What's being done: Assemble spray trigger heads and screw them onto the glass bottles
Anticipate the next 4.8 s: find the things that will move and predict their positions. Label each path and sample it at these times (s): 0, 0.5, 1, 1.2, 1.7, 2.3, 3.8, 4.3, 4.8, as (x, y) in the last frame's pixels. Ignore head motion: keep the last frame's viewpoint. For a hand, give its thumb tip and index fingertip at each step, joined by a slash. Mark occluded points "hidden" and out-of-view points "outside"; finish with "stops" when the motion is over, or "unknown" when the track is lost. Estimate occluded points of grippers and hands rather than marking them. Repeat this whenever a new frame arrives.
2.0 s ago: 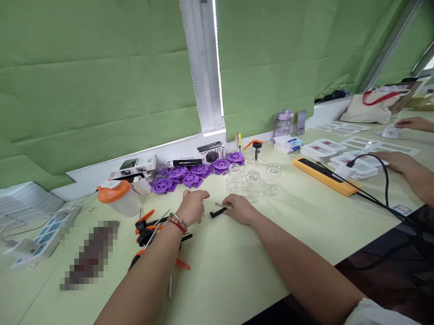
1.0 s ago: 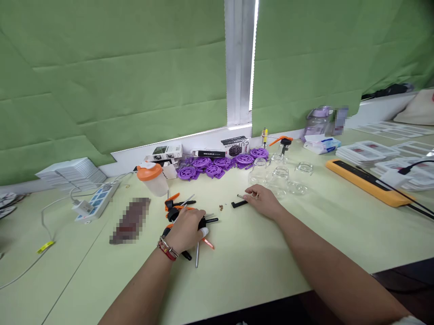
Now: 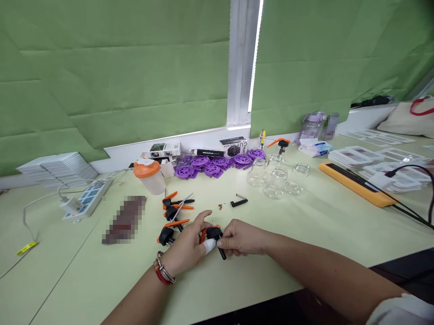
black spray head with metal nozzle: (214, 234) (218, 244) (211, 231) (210, 230) (189, 205) (202, 210) (226, 209) (184, 212) (183, 210)
black spray head with metal nozzle: (171, 213) (171, 213) (171, 213) (171, 213) (171, 213) (171, 213) hidden hidden (159, 209)
orange trigger lever: (203, 237) (204, 250) (193, 250) (193, 248) (183, 225) (200, 232) (200, 214) stops
thin clear tube: (225, 243) (227, 257) (217, 233) (214, 225) (208, 211) hidden (216, 208) stops
left hand: (215, 240)/(214, 214) (218, 255)/(221, 220) (209, 229)/(211, 216) (206, 229)/(211, 214) (187, 206)/(187, 203) (202, 217)/(201, 204) (189, 215)/(189, 203) (174, 216)/(184, 204) (162, 207)/(168, 203)
right hand: (217, 244)/(226, 253) (215, 231)/(226, 238) (216, 228)/(215, 236) (215, 236)/(215, 239) (217, 218)/(213, 217) (207, 197)/(205, 207) (229, 211)/(224, 203) (190, 209)/(183, 209) (189, 209)/(182, 207)

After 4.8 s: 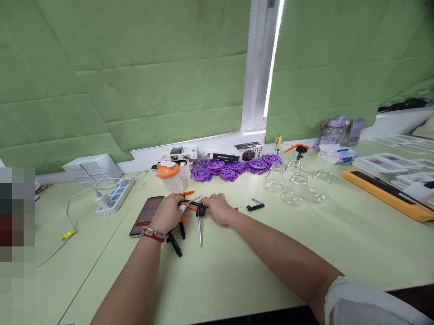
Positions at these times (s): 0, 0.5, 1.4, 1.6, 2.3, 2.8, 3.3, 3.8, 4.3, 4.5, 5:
black spray head with metal nozzle: hidden (173, 225) (212, 230) (224, 224) (231, 237) (232, 232) (232, 227) stops
orange trigger lever: hidden (181, 223) (219, 212) (227, 208) (242, 264) (244, 255) (244, 250) stops
black plastic pump tube: (176, 246) (174, 249) (232, 239) (237, 231) (250, 234) (249, 228) (244, 225) stops
left hand: (183, 206)/(187, 202) (174, 227)/(180, 219) (216, 215)/(216, 204) (226, 212)/(228, 204) (243, 240)/(234, 227) (242, 236)/(239, 234) (241, 229)/(237, 237) stops
right hand: (206, 209)/(199, 207) (206, 210)/(200, 208) (228, 232)/(232, 240) (242, 235)/(234, 231) (249, 238)/(244, 232) (249, 232)/(244, 222) (247, 229)/(242, 225) stops

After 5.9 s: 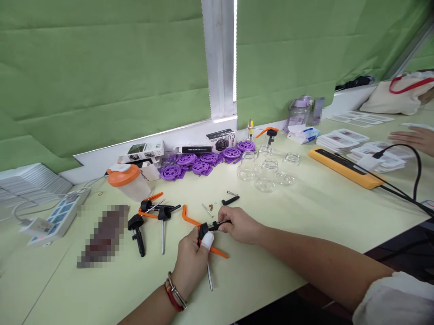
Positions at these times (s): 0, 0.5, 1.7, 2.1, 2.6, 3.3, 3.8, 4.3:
black spray head with metal nozzle: (203, 231) (203, 231) (203, 232) (202, 232) (199, 230) (198, 227) (188, 228) (190, 237)
orange trigger lever: (218, 252) (218, 252) (218, 253) (217, 254) (211, 259) (212, 252) (199, 254) (200, 266)
black plastic pump tube: (219, 224) (220, 224) (221, 223) (220, 224) (217, 226) (220, 221) (216, 231) (229, 222)
thin clear tube: hidden hidden hidden hidden hidden hidden (200, 221) (201, 231)
left hand: (211, 232)/(210, 238) (212, 232)/(211, 238) (212, 234)/(212, 237) (212, 235)/(212, 234) (208, 234)/(206, 233) (209, 229)/(204, 228) (198, 227)/(195, 223) (199, 238)/(191, 240)
right hand: (220, 228)/(218, 222) (221, 227)/(218, 220) (221, 228)/(217, 216) (219, 230)/(217, 225) (217, 234)/(217, 229) (220, 226)/(218, 224) (217, 240)/(214, 224) (229, 223)/(226, 223)

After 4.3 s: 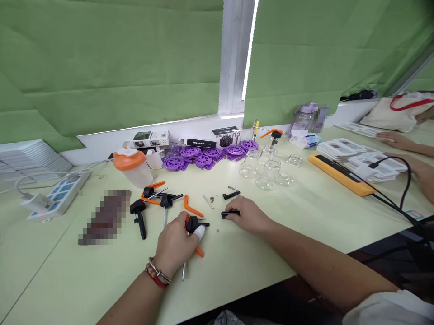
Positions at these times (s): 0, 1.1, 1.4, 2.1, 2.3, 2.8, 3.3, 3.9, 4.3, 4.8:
orange trigger lever: (199, 252) (198, 250) (198, 247) hidden hidden hidden (198, 241) stops
black plastic pump tube: (230, 214) (219, 201) (225, 205) (235, 204) (237, 205) (238, 201) (231, 202) stops
small metal coil spring: hidden hidden hidden (225, 207) (224, 207) (224, 206) (232, 186) (230, 184) (229, 183) (228, 181)
left hand: (200, 226)/(192, 227) (197, 227)/(188, 230) (195, 225)/(187, 227) (212, 219)/(215, 216) (220, 209)/(224, 213) (212, 207)/(215, 213) (218, 188)/(221, 191) (221, 186)/(224, 190) (223, 186)/(226, 190) (220, 182)/(221, 185)
right hand: (229, 215)/(226, 214) (222, 207)/(221, 210) (224, 211)/(225, 207) (243, 204)/(242, 202) (244, 204)/(242, 203) (244, 199)/(243, 198) (238, 196)/(234, 186) (236, 194)/(230, 189) stops

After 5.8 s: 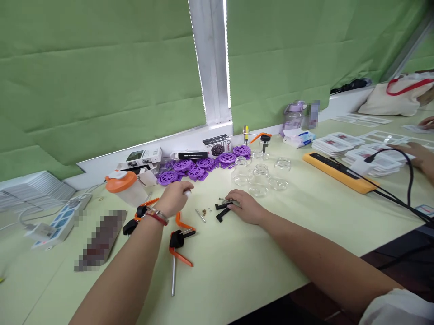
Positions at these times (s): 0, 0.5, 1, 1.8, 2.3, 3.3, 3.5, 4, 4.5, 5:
black spray head with metal nozzle: (177, 239) (176, 239) (181, 242) (194, 259) (180, 254) (183, 235) (197, 209) (192, 226) (189, 232) (177, 235)
orange trigger lever: (181, 258) (181, 264) (169, 273) (193, 254) (178, 251) (169, 265) (165, 254) (160, 251) (168, 228) (160, 227)
thin clear tube: hidden hidden (192, 241) (192, 237) (192, 235) (193, 220) stops
left hand: (189, 192)/(195, 189) (179, 245)/(174, 243) (179, 254)/(179, 244) (182, 271)/(200, 259) (166, 268)/(188, 260) (183, 245)/(182, 233) (174, 234)/(172, 228) (160, 223)/(160, 218) (171, 231)/(171, 231) (158, 233)/(163, 228)
right hand: (229, 205)/(225, 201) (210, 226)/(203, 224) (193, 250)/(198, 258) (190, 242)/(199, 246) (189, 217)/(197, 225) (187, 237)/(194, 248) (197, 213)/(202, 223) (195, 228)/(203, 238) (193, 237)/(201, 244) (181, 235)/(189, 239)

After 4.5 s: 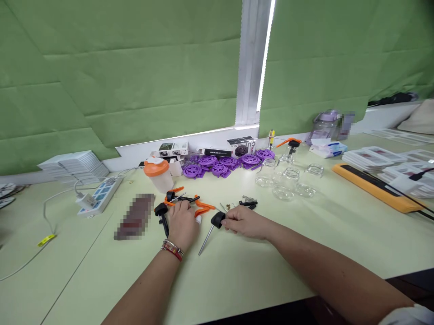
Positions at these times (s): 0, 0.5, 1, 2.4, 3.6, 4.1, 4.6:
black spray head with metal nozzle: (218, 219) (204, 221) (208, 229) (185, 206) (177, 216) stops
black spray head with metal nozzle: (161, 209) (161, 209) (161, 209) (155, 208) (216, 243) (219, 230) (222, 233)
left hand: (198, 216)/(197, 217) (187, 217)/(191, 213) (190, 208)/(192, 205) (168, 201)/(163, 203) (225, 258)/(219, 226) (225, 233)/(225, 235) (226, 229)/(226, 234)
right hand: (222, 224)/(229, 232) (208, 221)/(214, 227) (214, 228)/(216, 234) (188, 206)/(185, 214) (250, 236)/(249, 248) (246, 234)/(240, 241) (241, 233)/(231, 225)

